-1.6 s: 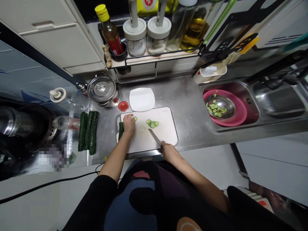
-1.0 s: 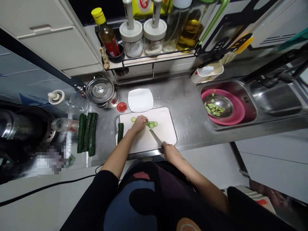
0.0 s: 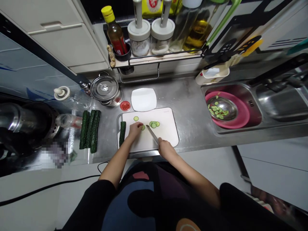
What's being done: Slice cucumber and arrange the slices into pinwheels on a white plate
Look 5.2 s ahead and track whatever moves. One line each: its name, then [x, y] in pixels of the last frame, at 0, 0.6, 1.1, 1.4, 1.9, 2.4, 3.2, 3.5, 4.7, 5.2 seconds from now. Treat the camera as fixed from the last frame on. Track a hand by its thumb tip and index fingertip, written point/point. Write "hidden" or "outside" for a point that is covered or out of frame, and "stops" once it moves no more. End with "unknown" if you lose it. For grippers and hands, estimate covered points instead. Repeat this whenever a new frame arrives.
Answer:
kitchen knife: [154, 135] [154, 135] [151, 136] [150, 136] [150, 135] [157, 139] [161, 138] [161, 138] [149, 136] [149, 136]
cucumber slice: [143, 128] [144, 127] [143, 127] [143, 128] [144, 128] [144, 127] [136, 118] stops
cucumber slice: hidden hidden hidden hidden hidden hidden [152, 124] [152, 125] [142, 127] [142, 127]
left hand: [141, 126]/[143, 125] [142, 125]/[143, 123] [142, 130]/[142, 127] [142, 130]/[142, 127] [142, 130]/[142, 127] [142, 127]/[142, 127] [151, 125]/[153, 122] [152, 126]/[153, 126] [140, 130]/[141, 127] [140, 129]/[141, 127]
right hand: [163, 147]/[158, 144] [163, 147]/[159, 144] [160, 145]/[155, 143] [159, 145]/[154, 144] [159, 146]/[153, 143] [168, 153]/[163, 150] [170, 151]/[166, 148] [171, 151]/[167, 148] [158, 146]/[153, 143] [158, 145]/[153, 143]

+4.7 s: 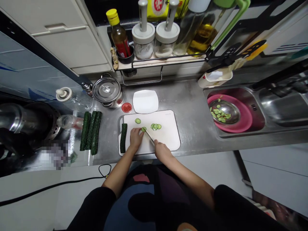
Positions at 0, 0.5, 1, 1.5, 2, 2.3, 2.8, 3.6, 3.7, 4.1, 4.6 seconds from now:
kitchen knife: [151, 139] [151, 139] [152, 140] [159, 142] [162, 141] [163, 141] [156, 140] [152, 139] stops
cucumber slice: [144, 129] [144, 129] [144, 129] [143, 126] [138, 121] stops
cucumber slice: hidden hidden hidden hidden [153, 125] [154, 127] [144, 130] stops
left hand: [142, 132]/[142, 130] [142, 132]/[142, 130] [142, 132]/[142, 128] [141, 126]/[141, 126] [154, 127]/[154, 124] [156, 127]/[155, 126] [140, 129]/[142, 127] [142, 133]/[143, 130] stops
right hand: [160, 149]/[154, 146] [159, 149]/[154, 146] [162, 152]/[157, 149] [171, 155]/[165, 152] [173, 155]/[167, 152] [173, 155]/[168, 152] [166, 152]/[161, 148] [161, 147]/[156, 145] stops

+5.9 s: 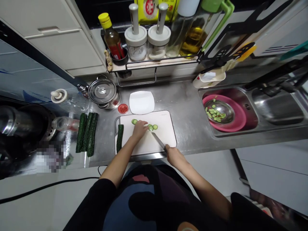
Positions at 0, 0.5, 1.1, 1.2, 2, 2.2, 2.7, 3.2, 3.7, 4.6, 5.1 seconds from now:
kitchen knife: [160, 142] [160, 141] [149, 140] [148, 140] [147, 139] [147, 140] [147, 139] [150, 143] [156, 142] [159, 131] [160, 128]
cucumber slice: [150, 126] [149, 128] [140, 132] [141, 132] [140, 131] [140, 132] [140, 132] [140, 131] [135, 122] stops
thin pale cucumber sliver: hidden hidden hidden hidden [142, 131] [142, 131] [142, 131] [142, 131] [142, 131] [148, 132] [156, 124]
left hand: [147, 127]/[147, 125] [148, 129]/[148, 130] [139, 135]/[137, 131] [138, 135]/[138, 131] [138, 135]/[138, 131] [138, 135]/[138, 132] [138, 135]/[138, 132] [138, 133]/[138, 130] [135, 124]/[135, 125] [148, 133]/[148, 133] [149, 129]/[149, 126]
right hand: [171, 155]/[165, 151] [172, 154]/[167, 150] [159, 151]/[154, 146] [158, 151]/[153, 147] [157, 148]/[151, 146] [156, 148]/[151, 147] [156, 148]/[151, 147] [162, 154]/[156, 151] [169, 155]/[162, 152] [169, 143]/[164, 140] [170, 140]/[165, 137]

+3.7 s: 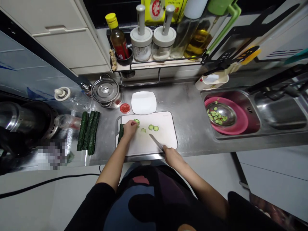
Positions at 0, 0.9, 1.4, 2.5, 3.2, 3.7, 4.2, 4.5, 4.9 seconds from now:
kitchen knife: [157, 142] [160, 131] [162, 129] [158, 131] [150, 137] [150, 138] [146, 138] stops
cucumber slice: hidden [151, 127] [150, 127] [142, 130] stops
thin pale cucumber sliver: [143, 131] [150, 132] [159, 124] [156, 128] [164, 135] stops
left hand: [137, 124]/[137, 124] [149, 133]/[150, 133] [150, 129]/[150, 126] [143, 132]/[144, 131] [139, 132]/[140, 130] [139, 131]/[141, 130] [138, 134]/[138, 131] stops
right hand: [170, 156]/[163, 152] [171, 143]/[166, 140] [172, 140]/[167, 138] [168, 143]/[164, 140] [160, 149]/[156, 146] [161, 150]/[155, 147] [157, 150]/[152, 147] stops

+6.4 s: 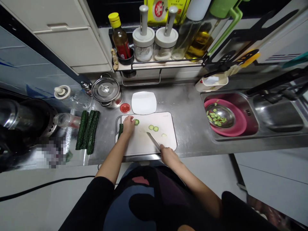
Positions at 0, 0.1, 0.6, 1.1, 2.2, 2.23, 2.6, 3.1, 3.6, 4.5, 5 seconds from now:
kitchen knife: [154, 141] [155, 141] [159, 141] [159, 141] [148, 139] [147, 139] [147, 139] [147, 139] [147, 139] [154, 142] [154, 141]
cucumber slice: [151, 127] [151, 127] [151, 128] [152, 128] [139, 132] [139, 132] [140, 132] [139, 132] [139, 132] [140, 132] [136, 121]
left hand: [133, 121]/[134, 118] [135, 121]/[137, 118] [150, 129]/[151, 128] [151, 130]/[151, 129] [139, 136]/[137, 133] [138, 136]/[137, 133] [138, 135]/[138, 132] [137, 135]/[138, 132] [137, 135]/[138, 132] [139, 132]/[139, 133] [138, 121]/[139, 120]
right hand: [166, 154]/[160, 151] [166, 154]/[161, 151] [169, 154]/[165, 152] [169, 153]/[165, 151] [159, 150]/[153, 146] [159, 149]/[153, 146] [158, 148]/[152, 145] [157, 148]/[151, 145] [156, 148]/[151, 145] [166, 155]/[160, 152] [166, 154]/[161, 151]

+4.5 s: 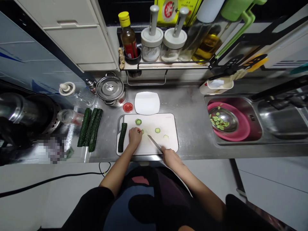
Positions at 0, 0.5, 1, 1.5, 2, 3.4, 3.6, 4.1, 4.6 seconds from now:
kitchen knife: [155, 143] [156, 142] [156, 144] [156, 143] [151, 141] [148, 141] [148, 141] [147, 140] [155, 142]
cucumber slice: [142, 132] [139, 120] stops
cucumber slice: [157, 130] [157, 130] [158, 130] [143, 133] stops
left hand: [141, 132]/[141, 133] [141, 120]/[142, 119] [157, 131]/[158, 130] [141, 132]/[143, 130] [140, 137]/[139, 134] [140, 135]/[139, 134] stops
right hand: [167, 157]/[162, 153] [168, 155]/[162, 152] [167, 157]/[162, 154] [167, 154]/[162, 151] [163, 153]/[157, 149] [158, 151]/[153, 148] [158, 151]/[152, 148] [157, 151]/[151, 147] [166, 155]/[160, 151]

